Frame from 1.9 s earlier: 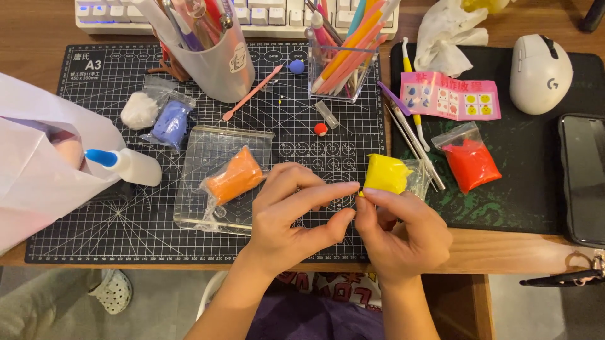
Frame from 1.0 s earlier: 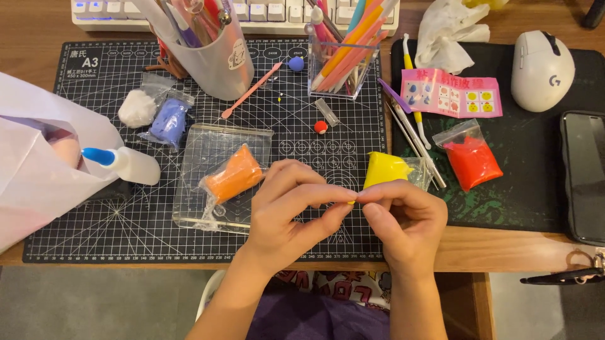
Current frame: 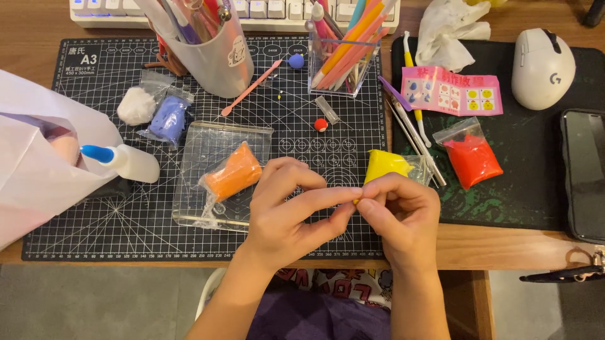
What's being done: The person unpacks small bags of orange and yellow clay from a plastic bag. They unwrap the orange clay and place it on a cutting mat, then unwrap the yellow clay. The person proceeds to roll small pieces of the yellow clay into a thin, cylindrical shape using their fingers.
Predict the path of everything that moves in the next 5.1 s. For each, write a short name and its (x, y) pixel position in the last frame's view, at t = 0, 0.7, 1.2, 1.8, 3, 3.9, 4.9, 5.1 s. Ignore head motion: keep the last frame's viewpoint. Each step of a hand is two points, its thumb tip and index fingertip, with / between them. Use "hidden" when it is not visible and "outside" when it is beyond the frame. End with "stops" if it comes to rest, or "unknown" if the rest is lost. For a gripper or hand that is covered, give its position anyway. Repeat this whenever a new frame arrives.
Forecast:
tiny yellow clay piece: (356, 201) (339, 203) (353, 202) (354, 202) (354, 205) (351, 198) (337, 202) (339, 202)
left hand: (351, 196)/(355, 192) (343, 199)/(338, 199) (350, 202)/(350, 197) (349, 205)/(348, 191) (349, 208)/(347, 190) (347, 202)/(349, 189) (338, 205)/(334, 194) (337, 204)/(332, 192)
right hand: (361, 199)/(362, 199) (379, 199)/(360, 194) (366, 206)/(361, 200) (361, 204)/(365, 199) (363, 205)/(363, 201) (362, 200)/(364, 198) (358, 230)/(358, 201) (350, 231)/(352, 200)

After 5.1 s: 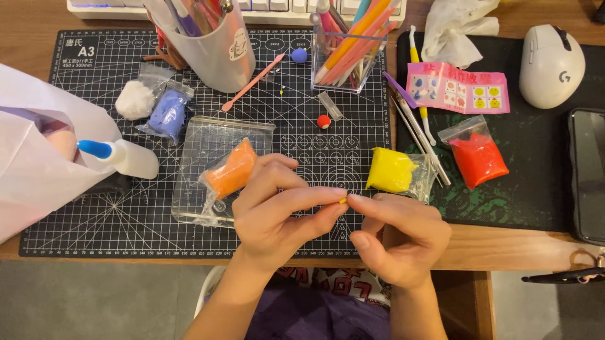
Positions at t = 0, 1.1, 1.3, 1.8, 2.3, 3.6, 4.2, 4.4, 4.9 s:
tiny yellow clay piece: (343, 200) (347, 203) (347, 202) (345, 203) (351, 207) (353, 217) (368, 218) (391, 205) (386, 195)
bag of orange clay: (232, 169) (232, 169) (232, 169) (232, 169) (232, 169) (232, 169) (232, 169) (232, 169) (223, 178)
left hand: (341, 203)/(336, 191) (344, 208)/(341, 193) (343, 206)/(341, 191) (344, 207)/(341, 192) (348, 214)/(346, 195) (351, 225)/(347, 201) (332, 205)/(335, 173) (323, 145)/(322, 117) (324, 130)/(316, 120)
right hand: (354, 230)/(355, 198) (358, 230)/(360, 201) (358, 230)/(360, 200) (361, 229)/(363, 200) (368, 210)/(370, 197) (363, 220)/(363, 209) (370, 218)/(370, 213) (392, 205)/(390, 202) (386, 195)/(391, 192)

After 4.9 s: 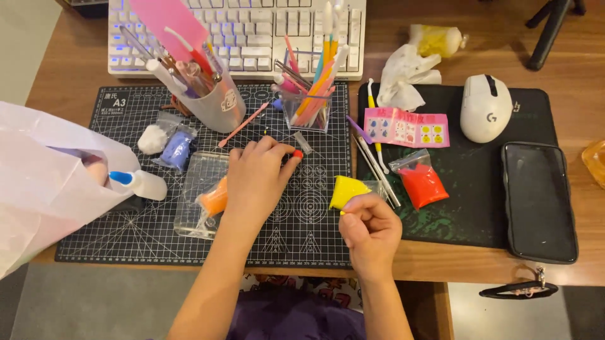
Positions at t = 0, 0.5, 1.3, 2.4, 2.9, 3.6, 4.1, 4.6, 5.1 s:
tiny yellow clay piece: (342, 212) (340, 242) (312, 249) (350, 234) (349, 242) (348, 233) (347, 228) (357, 224) (353, 243)
small red clay bird figure: (298, 155) (315, 218) (296, 241) (291, 227) (290, 225) (292, 264) (295, 247) (306, 170) (246, 177)
left hand: (296, 161)/(291, 153) (312, 225)/(319, 209) (292, 249)/(300, 230) (289, 236)/(302, 221) (286, 233)/(297, 217) (297, 275)/(294, 249) (299, 251)/(298, 233) (304, 176)/(301, 167) (319, 222)/(319, 207)
right hand: (343, 213)/(346, 210) (345, 238)/(351, 237) (317, 244)/(324, 245) (351, 232)/(344, 232) (346, 239)/(344, 241) (352, 234)/(366, 230) (347, 228)/(362, 225) (358, 223)/(366, 224) (351, 241)/(362, 240)

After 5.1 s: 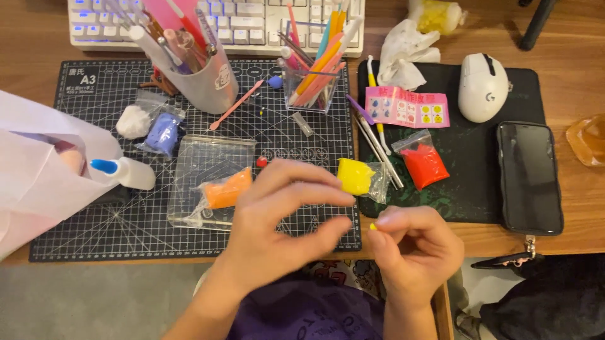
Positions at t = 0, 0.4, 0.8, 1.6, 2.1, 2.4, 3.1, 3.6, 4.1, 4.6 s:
tiny yellow clay piece: (372, 227) (355, 241) (352, 241) (355, 242) (354, 230) (352, 150) (349, 147) (342, 152) (343, 154) (348, 180)
left hand: (342, 207)/(343, 192) (347, 236)/(346, 228) (348, 237)/(345, 232) (351, 239)/(347, 234) (345, 225)/(342, 213) (342, 186)/(344, 145) (341, 181)/(343, 141) (339, 183)/(338, 154) (339, 184)/(338, 158) (336, 184)/(339, 169)
right hand: (371, 226)/(381, 223) (358, 244)/(366, 236) (354, 244)/(362, 233) (358, 244)/(366, 234) (356, 224)/(364, 220) (355, 152)/(360, 154) (353, 146)/(359, 150) (346, 152)/(351, 154) (348, 154)/(353, 156) (353, 180)/(361, 177)

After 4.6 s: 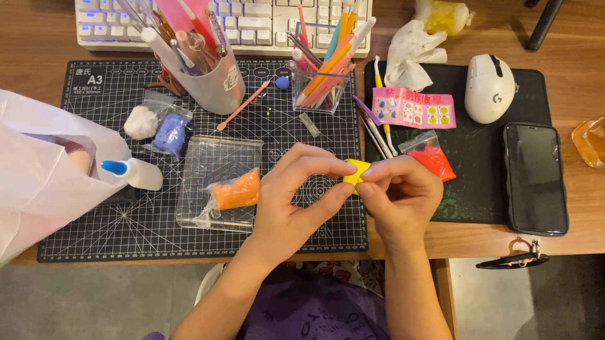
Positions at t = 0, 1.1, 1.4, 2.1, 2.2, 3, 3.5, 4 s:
tiny yellow clay piece: (358, 181) (359, 182) (349, 189) (342, 194) (340, 195) (348, 202) (357, 210) (360, 210)
left hand: (348, 186)/(351, 171) (352, 190)/(352, 181) (348, 193)/(348, 180) (344, 189)/(338, 191) (342, 190)/(337, 190) (344, 198)/(349, 193) (345, 223)/(347, 204) (343, 219)/(348, 203)
right hand: (362, 181)/(370, 178) (359, 183)/(369, 178) (355, 188)/(358, 184) (357, 197)/(347, 189) (356, 200)/(345, 190) (351, 204)/(348, 196) (361, 206)/(368, 204) (364, 205)/(369, 205)

